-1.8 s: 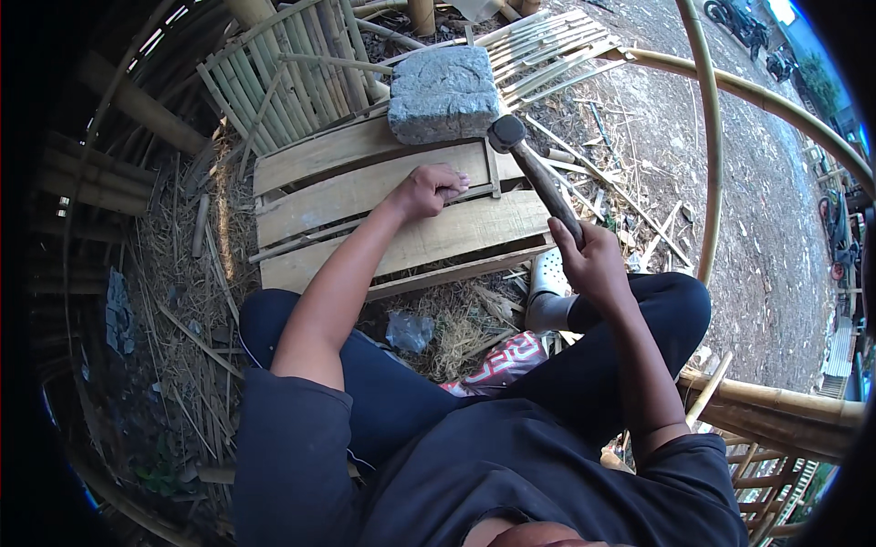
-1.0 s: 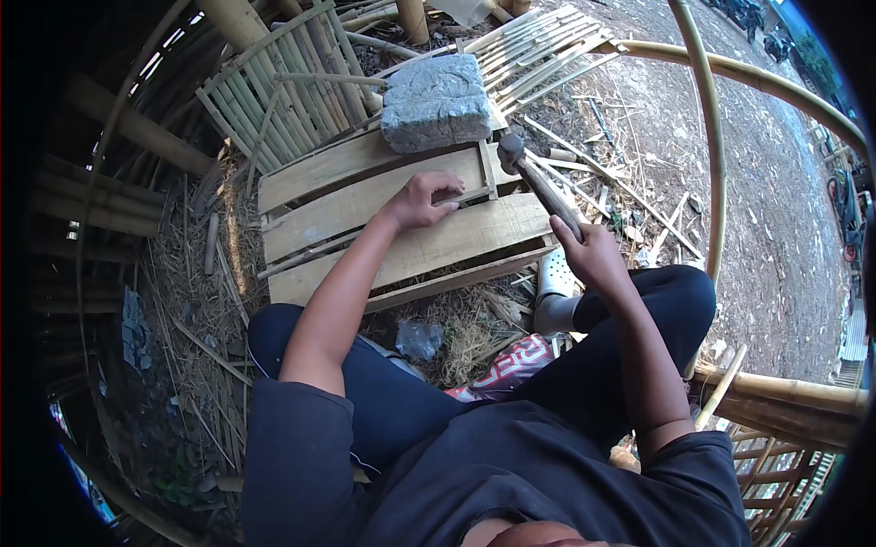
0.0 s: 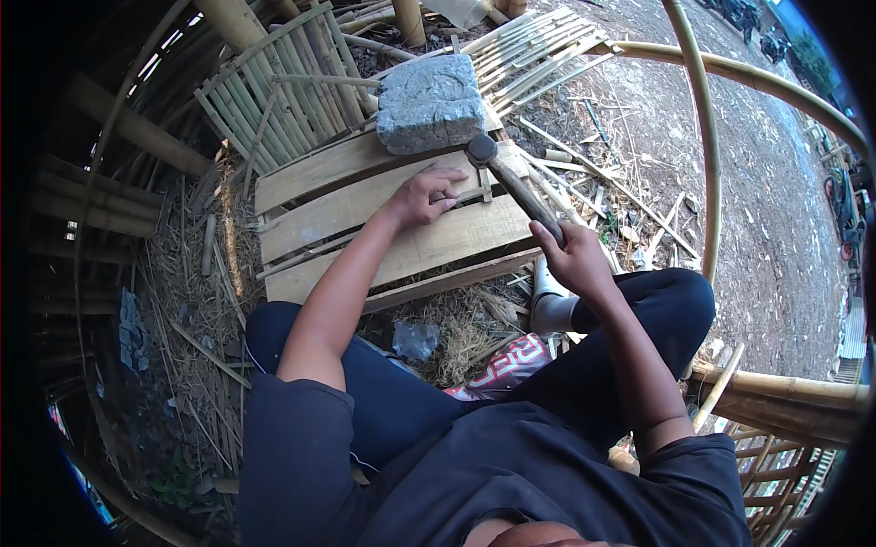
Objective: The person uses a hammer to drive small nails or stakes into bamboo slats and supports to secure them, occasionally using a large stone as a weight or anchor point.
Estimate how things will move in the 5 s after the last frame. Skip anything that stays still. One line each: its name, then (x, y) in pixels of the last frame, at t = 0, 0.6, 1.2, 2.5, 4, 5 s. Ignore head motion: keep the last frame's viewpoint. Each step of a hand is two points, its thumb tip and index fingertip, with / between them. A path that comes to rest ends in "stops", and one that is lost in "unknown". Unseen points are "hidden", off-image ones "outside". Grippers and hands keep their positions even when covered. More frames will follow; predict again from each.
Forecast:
hammer with wooden handle: (515, 186) (512, 191) (515, 190) (519, 198) (504, 208) (503, 211)

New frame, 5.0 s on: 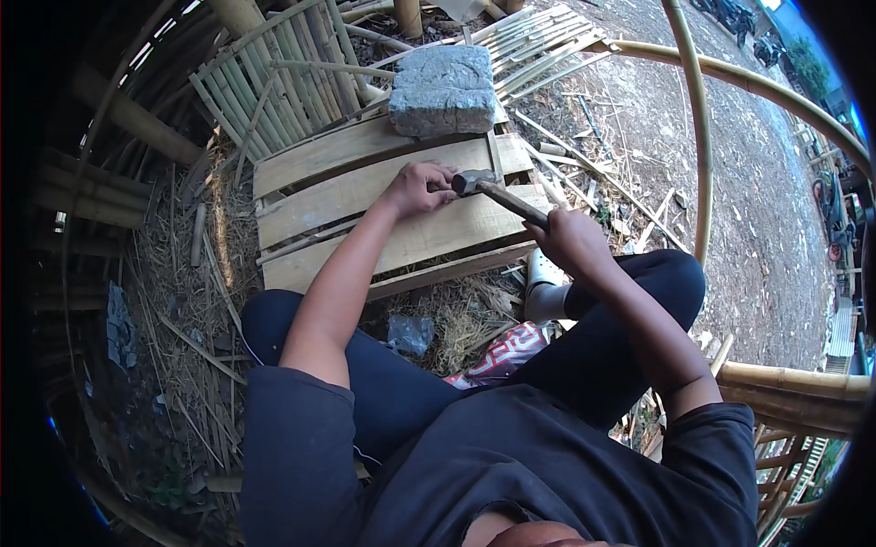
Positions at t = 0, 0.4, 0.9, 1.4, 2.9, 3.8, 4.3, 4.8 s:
hammer with wooden handle: (504, 198) (554, 145) (552, 157) (546, 164) (511, 183) (525, 184) (527, 184) (547, 144)
long thin bamboo strip: (356, 223) (353, 219) (369, 214) (369, 216) (379, 215) (379, 217) (381, 215) (384, 212)
left hand: (448, 197)/(443, 191) (448, 192)/(449, 186) (455, 191)/(456, 181) (465, 194)/(460, 189) (440, 152)/(408, 131) (447, 156)/(417, 128) (445, 155)/(413, 126) (467, 166)/(480, 149)
right hand: (527, 227)/(555, 237) (562, 176)/(576, 217) (554, 187)/(566, 229) (547, 194)/(566, 230) (533, 219)/(559, 244) (547, 217)/(574, 239) (551, 215)/(577, 227) (533, 182)/(555, 213)

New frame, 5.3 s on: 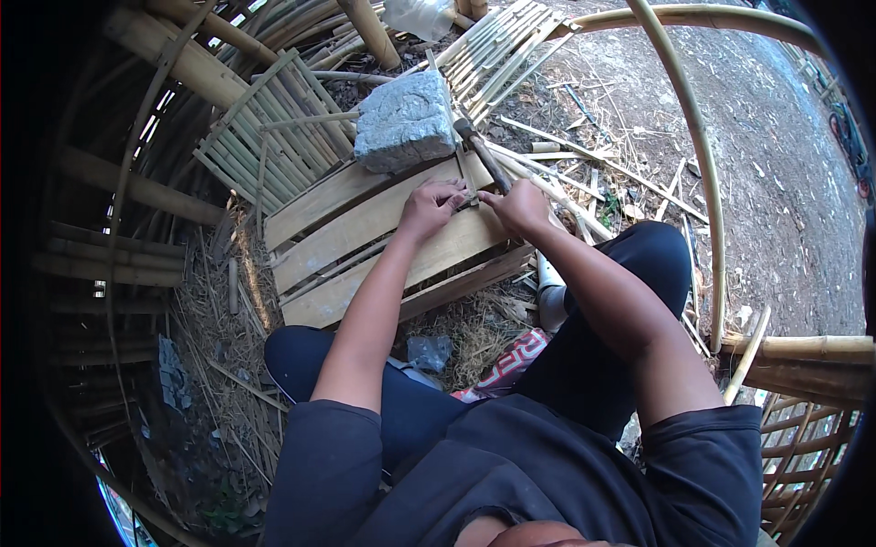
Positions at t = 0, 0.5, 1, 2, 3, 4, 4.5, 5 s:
long thin bamboo strip: (374, 250) (372, 250) (404, 226) (365, 253) (362, 253) (426, 222) stops
left hand: (462, 197)/(465, 190) (462, 194)/(466, 183) (460, 203)/(479, 193) (464, 195)/(477, 187) (471, 197)/(477, 188) (477, 195)/(480, 189) stops

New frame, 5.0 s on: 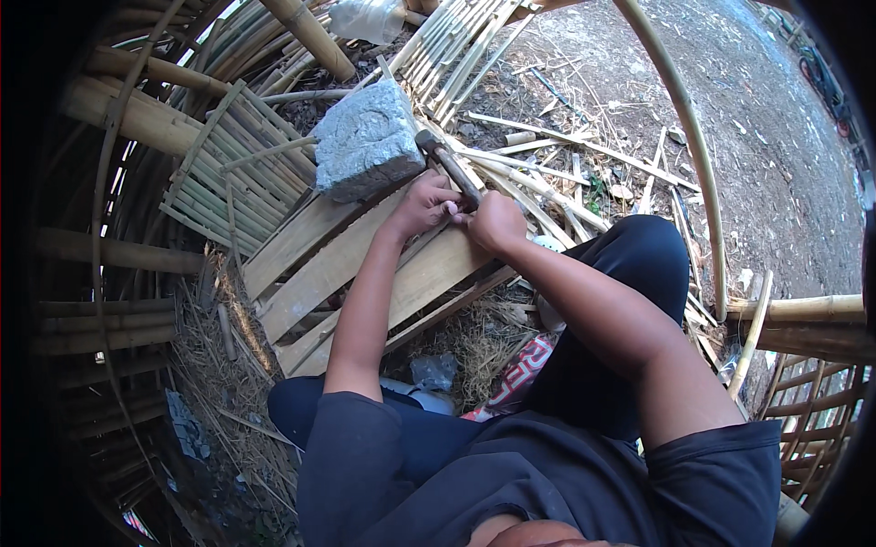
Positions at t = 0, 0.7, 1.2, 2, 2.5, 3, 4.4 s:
long thin bamboo strip: (413, 248) (415, 250) (416, 250) (418, 248) (349, 291) (350, 303) (338, 296)
left hand: (462, 210)/(465, 199) (463, 209)/(460, 202) (469, 205)/(461, 204) (468, 207)/(460, 199) (426, 233)/(419, 207) (408, 261)/(410, 242) (389, 261)/(399, 245)

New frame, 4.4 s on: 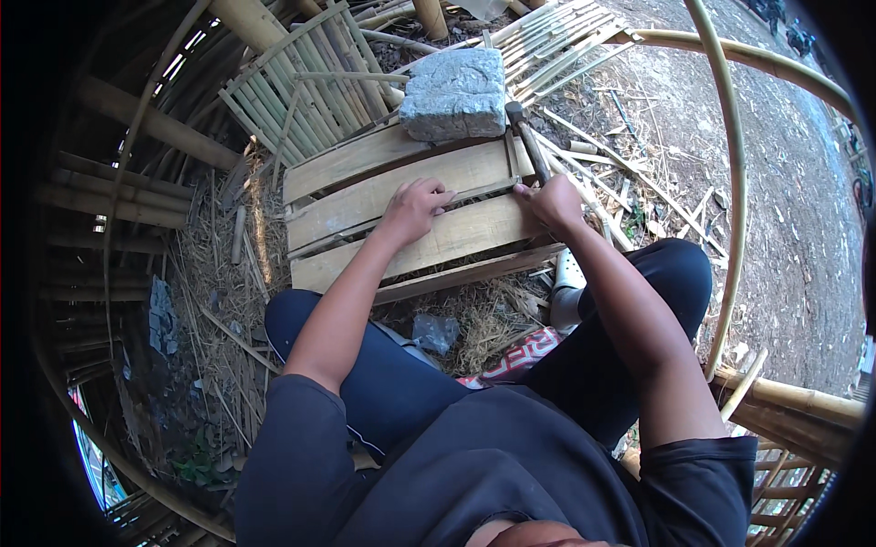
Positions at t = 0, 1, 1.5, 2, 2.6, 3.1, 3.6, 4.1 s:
hammer with wooden handle: (528, 142) (526, 142) (525, 142) (558, 163) (540, 174) (541, 181) (531, 145) (528, 143)
long thin bamboo strip: (376, 224) (389, 219) (398, 218) stops
left hand: (438, 208)/(452, 197) (463, 163)/(465, 160) (466, 153)/(431, 138) (470, 156)/(433, 141) (480, 158)/(437, 142) (488, 160)/(440, 141) stops
right hand: (517, 192)/(548, 200) (513, 191)/(541, 197) (514, 191)/(540, 196) (567, 187)/(581, 224) (558, 204)/(583, 248) (546, 228)/(576, 249) (519, 200)/(553, 203) (523, 199)/(552, 197)

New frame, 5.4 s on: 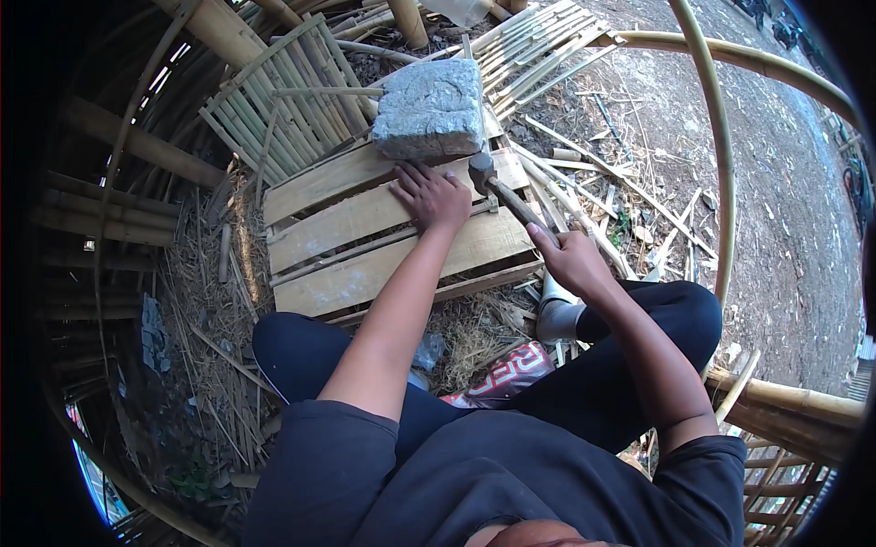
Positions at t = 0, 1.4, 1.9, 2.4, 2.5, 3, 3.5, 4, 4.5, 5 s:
hammer with wooden handle: (511, 198) (502, 199) (506, 207) (505, 209) (496, 201) (496, 203) (513, 207) (493, 205) (479, 192) (538, 165)
left hand: (446, 173)/(408, 159) (439, 179)/(404, 157) (440, 179)/(412, 156) (444, 181)/(415, 158) (440, 178)/(409, 156) (450, 178)/(414, 154) (445, 176)/(421, 156) (438, 176)/(409, 156) (427, 178)/(395, 158) (446, 179)/(455, 165)
right hand: (532, 227)/(557, 269) (530, 239)/(560, 271) (530, 239)/(566, 263) (531, 241)/(565, 269) (525, 239)/(563, 270) (526, 241)/(562, 268) (536, 236)/(571, 263) (522, 237)/(561, 261) (516, 232)/(560, 259) (553, 197)/(582, 234)

